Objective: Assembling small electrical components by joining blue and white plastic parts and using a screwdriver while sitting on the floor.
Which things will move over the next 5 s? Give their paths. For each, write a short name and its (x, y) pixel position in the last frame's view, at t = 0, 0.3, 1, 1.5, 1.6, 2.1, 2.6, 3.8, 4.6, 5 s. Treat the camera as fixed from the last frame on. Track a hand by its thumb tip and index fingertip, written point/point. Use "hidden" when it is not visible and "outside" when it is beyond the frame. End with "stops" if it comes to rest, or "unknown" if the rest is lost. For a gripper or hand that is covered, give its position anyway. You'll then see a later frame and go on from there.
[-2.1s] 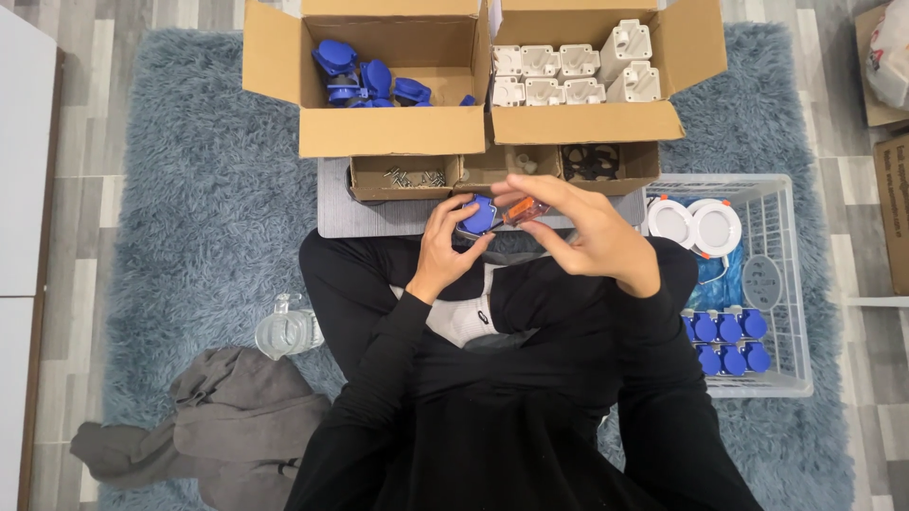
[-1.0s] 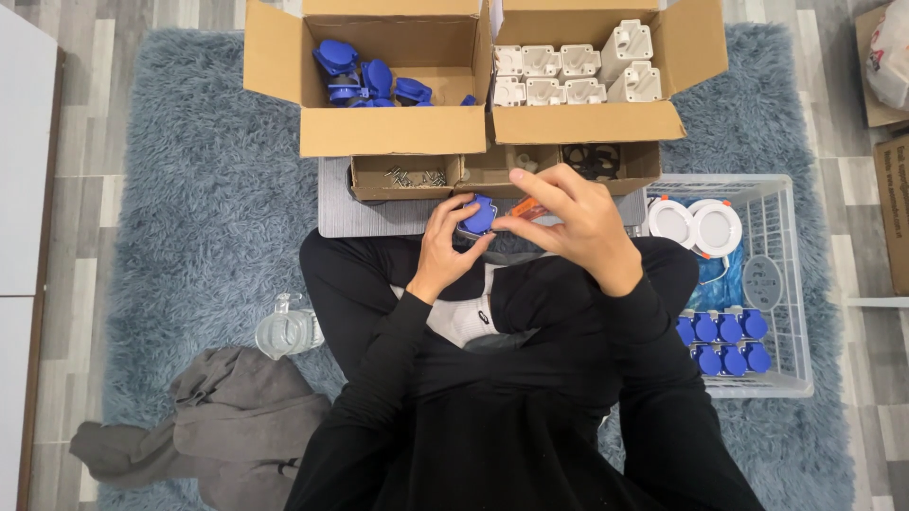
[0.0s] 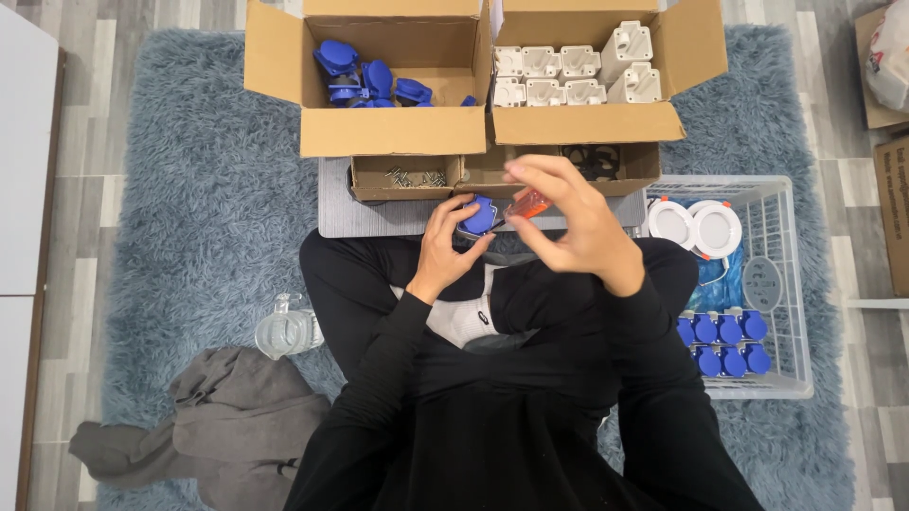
orange-handled screwdriver: (523, 207) (518, 206) (520, 215) (524, 208) (529, 201) (480, 180) (494, 179) (526, 196) (467, 189) (467, 185)
left hand: (493, 235)/(480, 205) (492, 235)/(478, 205) (491, 236)/(478, 207) (491, 237)/(477, 208) (493, 237)/(478, 208) (493, 238)/(478, 208) (491, 243)/(476, 208) (419, 206)/(405, 187) (442, 246)/(437, 231) (444, 248)/(438, 232)
right hand: (507, 219)/(508, 168) (514, 217)/(505, 175) (516, 223)/(498, 186) (508, 215)/(513, 167) (522, 204)/(549, 148) (476, 185)/(491, 167) (508, 182)/(532, 165) (560, 198)/(586, 185) (470, 193)/(487, 179) (469, 191)/(486, 179)

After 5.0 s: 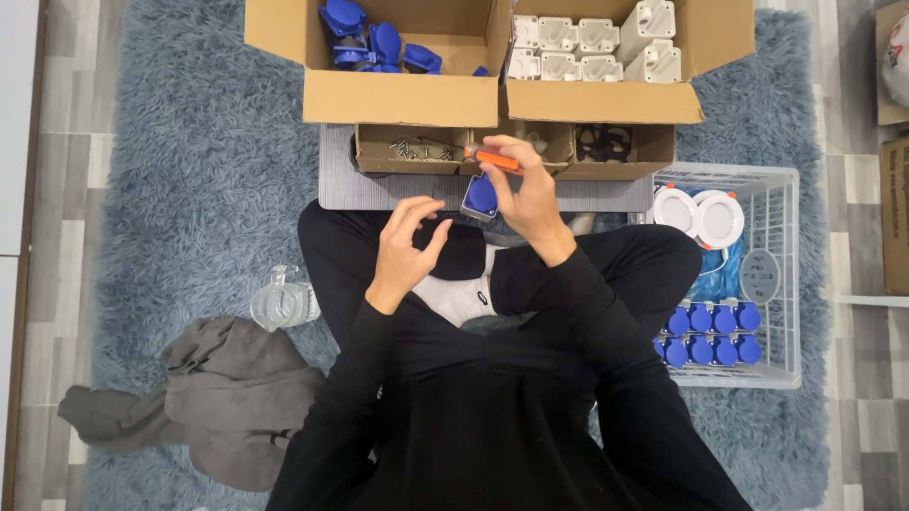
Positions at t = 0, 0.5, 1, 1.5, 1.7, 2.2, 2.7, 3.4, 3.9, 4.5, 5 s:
orange-handled screwdriver: (480, 155) (511, 162) (540, 218) (552, 227) (552, 229) (553, 237) (504, 235) (415, 188) (430, 171) (458, 163) (463, 170)
small metal screw: hidden (421, 136) (424, 207) (438, 214) (439, 220) (454, 249) (459, 236) (470, 212) (469, 198) hidden hidden
left hand: (450, 221)/(445, 204) (432, 211)/(422, 189) (428, 215)/(430, 191) (437, 221)/(434, 211) (439, 222)/(438, 216) (454, 254)/(455, 250) (508, 267)/(498, 219) (437, 197)/(377, 146) (448, 182)/(406, 134) (469, 170)/(465, 123) (462, 172)/(474, 131)
right hand: (482, 162)/(501, 150) (533, 168)/(557, 158) (585, 220)/(605, 211) (601, 227)/(621, 220) (601, 229)/(621, 220) (583, 237)/(608, 212) (491, 247)/(503, 203) (471, 210)/(488, 182) stops

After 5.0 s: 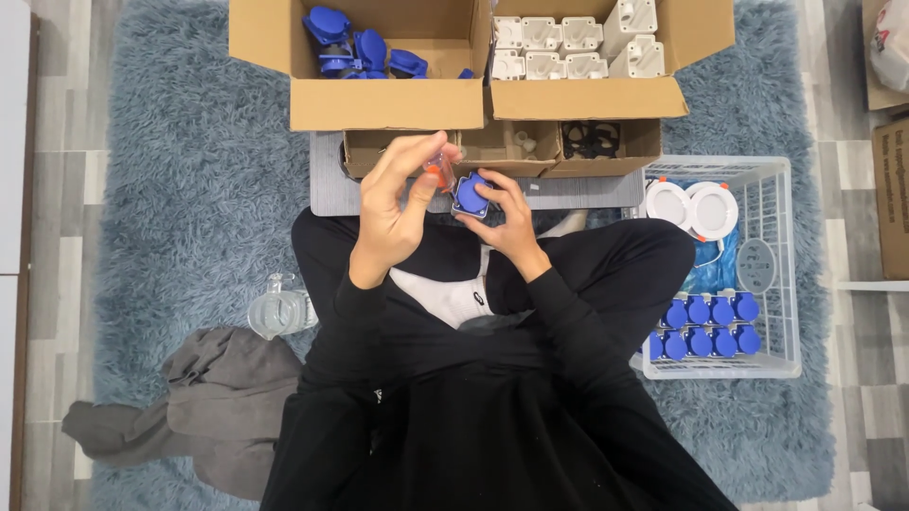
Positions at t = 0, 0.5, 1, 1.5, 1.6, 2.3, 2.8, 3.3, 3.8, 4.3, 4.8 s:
left hand: (440, 175)/(448, 134) (445, 183)/(449, 140) (447, 182)/(454, 143) (450, 182)/(457, 140) (456, 186)/(456, 140) (463, 187)/(453, 144) (462, 185)/(454, 144) (464, 189)/(456, 148) (463, 188)/(453, 145) (452, 186)/(443, 139) (451, 183)/(451, 138)

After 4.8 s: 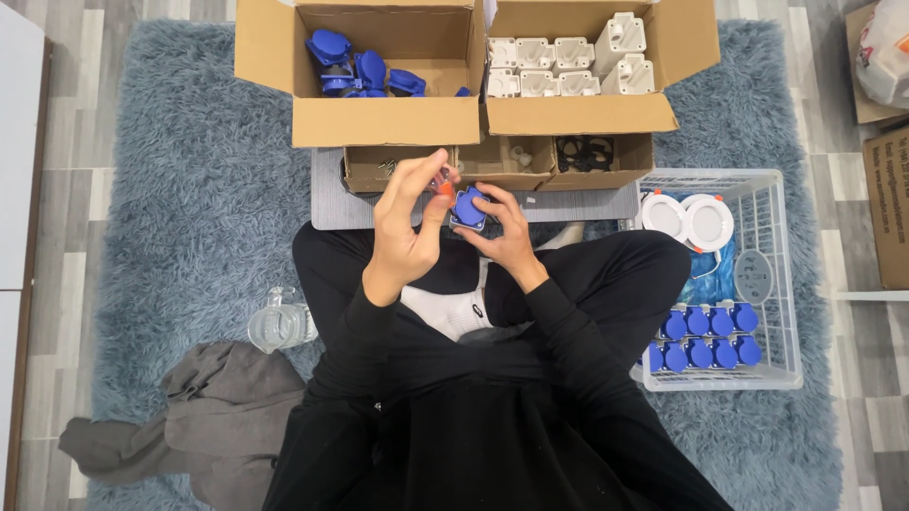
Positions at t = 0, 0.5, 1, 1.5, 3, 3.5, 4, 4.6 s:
left hand: (449, 193)/(449, 150) (443, 194)/(453, 157) (452, 196)/(452, 154) (467, 203)/(458, 160) (471, 201)/(460, 163) (469, 203)/(463, 165) (469, 203)/(464, 164) (461, 202)/(466, 166)

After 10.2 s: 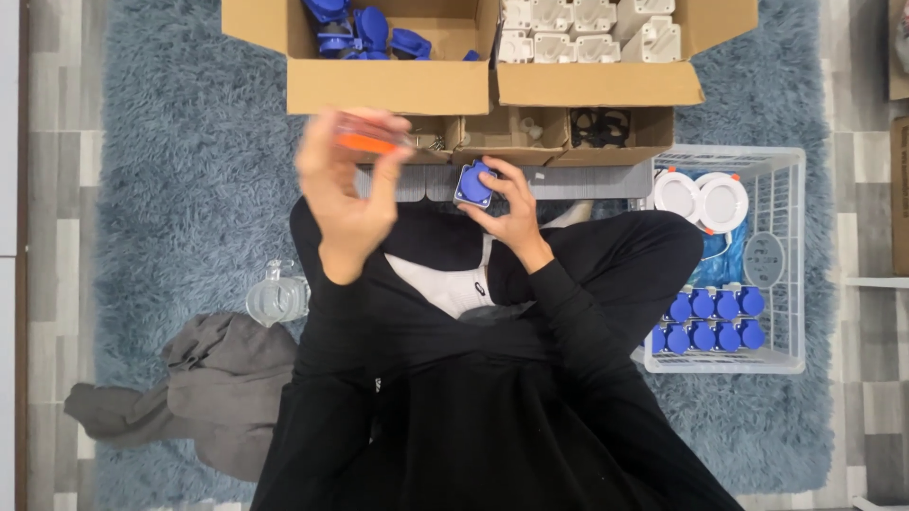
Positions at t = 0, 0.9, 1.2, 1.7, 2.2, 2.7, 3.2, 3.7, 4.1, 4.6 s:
orange-handled screwdriver: (384, 141) (372, 136) (341, 164) (368, 225) (380, 236) stops
small metal screw: hidden hidden (422, 145) (477, 211) (481, 225) (486, 224) (487, 226) (486, 226) (485, 227) (482, 234)
left hand: (403, 142)/(324, 100) (379, 130)/(322, 114) (347, 160)/(252, 163) (369, 222)/(258, 219) (382, 232)/(278, 217) stops
right hand: (460, 203)/(479, 174) (457, 203)/(476, 174) (465, 212)/(486, 177) (479, 230)/(483, 204) (484, 228)/(482, 216) (494, 228)/(495, 218) (493, 231)/(494, 218) (493, 232)/(494, 220) (492, 233)/(494, 223) (487, 236)/(492, 229)

